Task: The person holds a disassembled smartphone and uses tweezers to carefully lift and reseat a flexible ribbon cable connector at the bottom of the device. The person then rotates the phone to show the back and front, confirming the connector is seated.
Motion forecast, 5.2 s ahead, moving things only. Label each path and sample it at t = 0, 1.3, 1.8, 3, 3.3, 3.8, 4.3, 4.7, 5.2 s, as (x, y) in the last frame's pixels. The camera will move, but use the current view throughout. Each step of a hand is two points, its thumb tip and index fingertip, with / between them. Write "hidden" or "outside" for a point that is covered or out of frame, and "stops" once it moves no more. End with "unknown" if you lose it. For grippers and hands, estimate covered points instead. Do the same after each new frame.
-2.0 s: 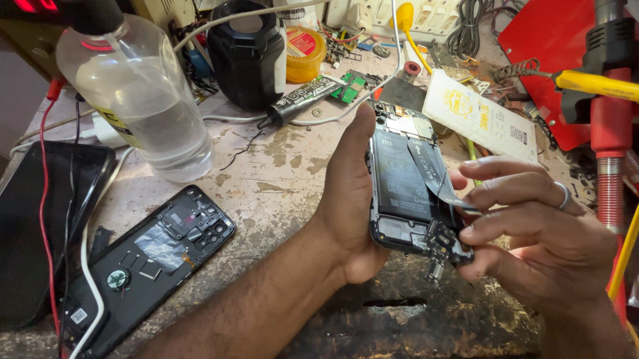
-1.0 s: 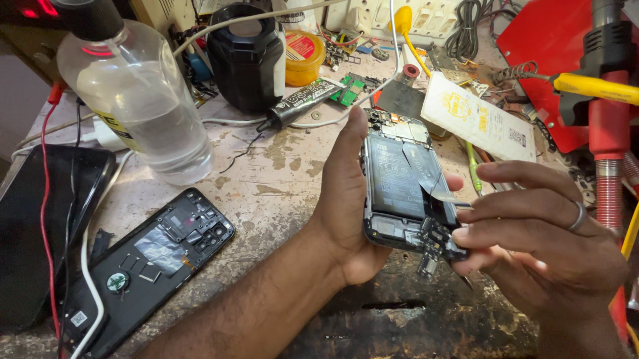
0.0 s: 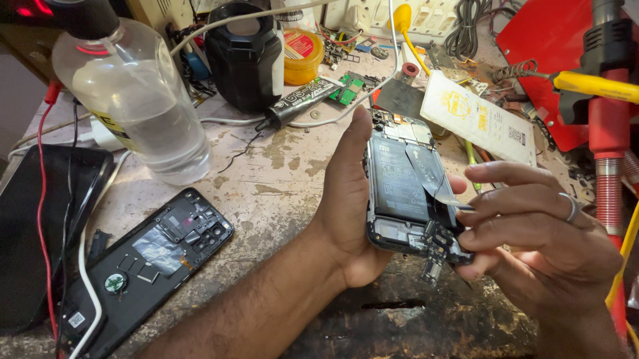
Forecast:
opened smartphone with exposed battery: (409, 184) (408, 184) (401, 185) (398, 169) (396, 167) stops
left hand: (349, 108)/(438, 151) (348, 110)/(433, 148) (343, 112)/(424, 151) (336, 106)/(423, 143) (338, 103)/(427, 152) (333, 105)/(421, 157) (326, 108)/(410, 141) (328, 109)/(412, 149) (327, 104)/(414, 141)
right hand: (454, 266)/(471, 236) (452, 261)/(470, 231) (446, 263)/(462, 229) (452, 245)/(465, 223) (452, 247)/(463, 219) (451, 246)/(460, 218) (444, 239)/(456, 213) (450, 225)/(460, 213) (452, 242)/(463, 218)

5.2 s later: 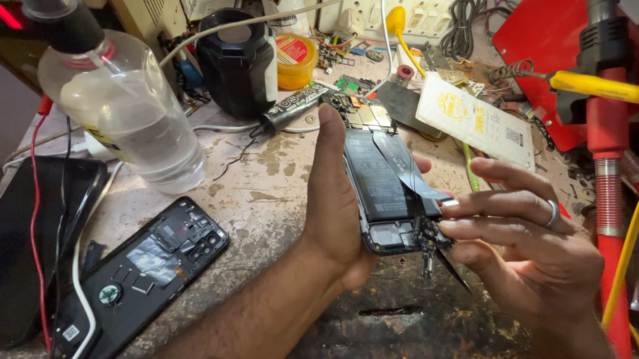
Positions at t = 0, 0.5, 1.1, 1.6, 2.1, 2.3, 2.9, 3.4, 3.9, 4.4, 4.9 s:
opened smartphone with exposed battery: (383, 175) (381, 173) (400, 188) (406, 199) (410, 209) (413, 213) (412, 215) (412, 216) (408, 203) (400, 197) (398, 197)
left hand: (315, 113)/(404, 147) (327, 126)/(398, 142) (361, 133)/(435, 161) (389, 148)/(435, 178) (398, 158)/(441, 186) (400, 172)/(431, 191) (401, 182)/(424, 191) (395, 186)/(419, 189) (382, 146)/(441, 171) (345, 122)/(437, 171) (341, 122)/(433, 169)
right hand: (443, 249)/(454, 225) (440, 235)/(450, 223) (442, 282)/(458, 249) (440, 297)/(450, 262) (434, 314)/(447, 270) (438, 312)/(452, 271) (445, 309)/(457, 269) (435, 299)/(454, 273) (438, 287)/(454, 264) (446, 276)/(453, 250) (443, 274)/(455, 251)

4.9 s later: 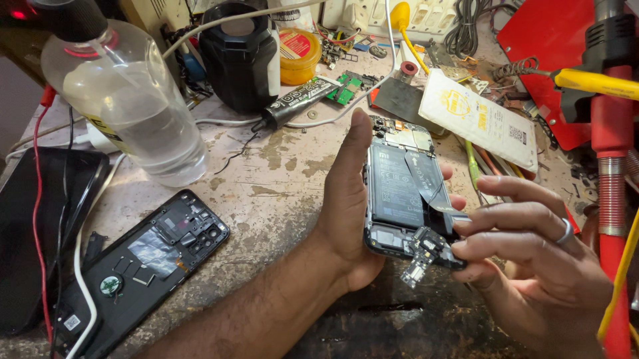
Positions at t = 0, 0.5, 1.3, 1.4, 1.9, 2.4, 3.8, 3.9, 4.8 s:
opened smartphone with exposed battery: (404, 189) (404, 182) (407, 164) (411, 168) (407, 179) (408, 185) (414, 192) (414, 191) (395, 178)
left hand: (348, 113)/(440, 163) (343, 115)/(434, 146) (327, 134)/(444, 127) (339, 118)/(458, 143) (342, 113)/(452, 157) (344, 113)/(447, 159) (364, 115)/(457, 173) (361, 117)/(453, 171) (337, 120)/(426, 147)
right hand: (448, 267)/(461, 244) (449, 258)/(464, 250) (457, 263)/(484, 254) (454, 265)/(487, 247) (457, 272)/(484, 238) (454, 286)/(471, 238) (457, 299)/(475, 247) (458, 298)/(474, 246) (446, 267)/(464, 242)

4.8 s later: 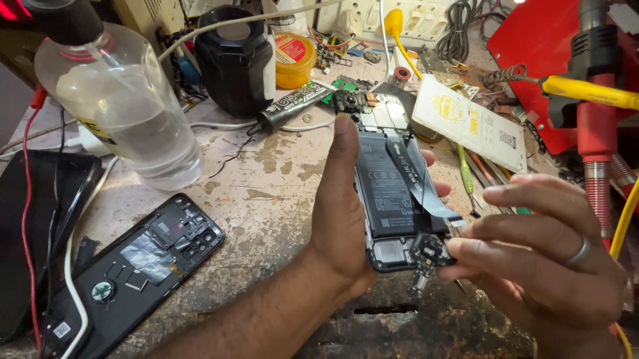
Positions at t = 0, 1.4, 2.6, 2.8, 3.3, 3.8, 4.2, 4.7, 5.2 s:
opened smartphone with exposed battery: (390, 182) (383, 152) (393, 158) (393, 159) (401, 159) (398, 162) (395, 169) stops
left hand: (333, 124)/(421, 151) (298, 123)/(434, 119) (315, 140)/(437, 116) (317, 138)/(437, 111) (329, 142)/(443, 120) (331, 134)/(441, 118) (318, 119)/(434, 120) (320, 120)/(443, 125) (324, 117)/(438, 128)
right hand: (441, 270)/(458, 246) (457, 251)/(479, 225) (468, 237)/(467, 215) (467, 240)/(464, 216) (469, 236)/(466, 220) (463, 238)/(465, 219) (465, 250)/(456, 218) (457, 257)/(461, 231) (457, 252)/(460, 222)

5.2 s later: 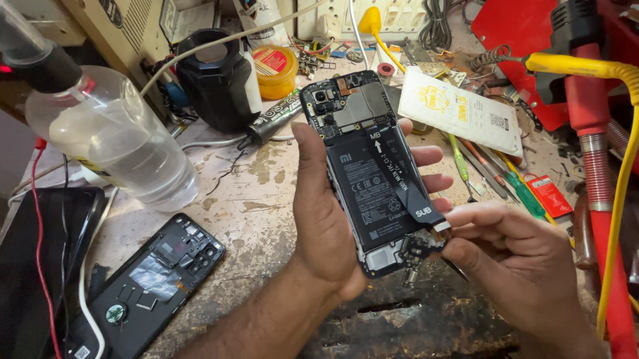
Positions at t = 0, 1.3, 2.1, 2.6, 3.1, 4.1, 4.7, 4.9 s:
opened smartphone with exposed battery: (367, 175) (368, 175) (366, 178) (363, 179) (361, 177) (360, 179) (355, 179) (350, 178)
left hand: (290, 131)/(407, 126) (303, 128)/(416, 143) (303, 136)/(408, 149) (303, 131)/(401, 151) (300, 131)/(397, 151) (283, 131)/(392, 151) (276, 136)/(384, 147) (271, 137)/(376, 146)
right hand: (448, 245)/(448, 214) (459, 249)/(455, 229) (445, 243)/(441, 224) (437, 245)/(434, 228) (435, 245)/(434, 224) (418, 245)/(428, 224) (410, 242)/(421, 220) (410, 236)/(417, 219)

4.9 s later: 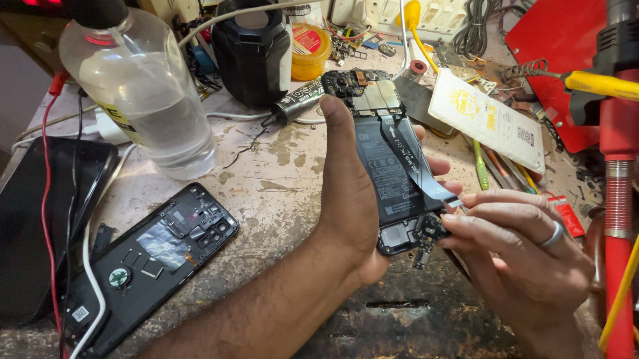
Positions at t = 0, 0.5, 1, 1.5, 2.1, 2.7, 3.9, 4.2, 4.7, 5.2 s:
opened smartphone with exposed battery: (388, 164) (405, 171) (418, 184) (420, 187) (424, 193) (420, 189) (426, 186) (426, 190) (430, 186) (432, 191)
left hand: (318, 108)/(416, 136) (362, 108)/(441, 150) (391, 112)/(472, 172) (384, 107)/(457, 151) (380, 100)/(465, 146) (368, 105)/(455, 153) (373, 100)/(459, 145) (379, 104)/(459, 149) (379, 99)/(460, 150) (392, 112)/(463, 151)
right hand: (440, 231)/(453, 214) (445, 249)/(457, 233) (453, 266)/(470, 246) (458, 272)/(475, 241) (455, 294)/(471, 261) (451, 270)/(472, 254) (454, 301)/(479, 253) (454, 295)/(472, 252) (453, 291)/(487, 242) (448, 296)/(479, 263)

